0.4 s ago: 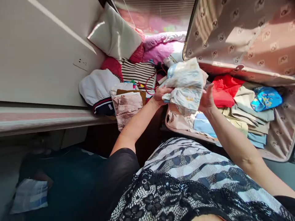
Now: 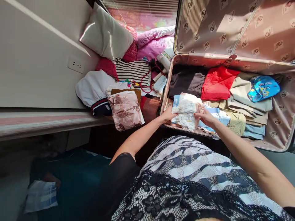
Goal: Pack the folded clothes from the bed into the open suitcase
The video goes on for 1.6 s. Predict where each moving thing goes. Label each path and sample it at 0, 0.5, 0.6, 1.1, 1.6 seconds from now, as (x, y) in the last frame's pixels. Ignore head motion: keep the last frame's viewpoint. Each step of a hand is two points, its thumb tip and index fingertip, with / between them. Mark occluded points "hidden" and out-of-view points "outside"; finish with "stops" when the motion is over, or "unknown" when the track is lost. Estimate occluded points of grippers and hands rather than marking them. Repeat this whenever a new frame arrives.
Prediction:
white pastel-patterned folded garment: (188, 110) (184, 112) (186, 111) (180, 115) (180, 115)
left hand: (180, 115)/(178, 107) (171, 117)/(173, 103) (177, 120)/(183, 105) (183, 110)/(184, 107) unknown
right hand: (193, 115)/(193, 106) (189, 115)/(194, 103) (188, 118)/(188, 105) (190, 120)/(184, 110) (193, 114)/(191, 108)

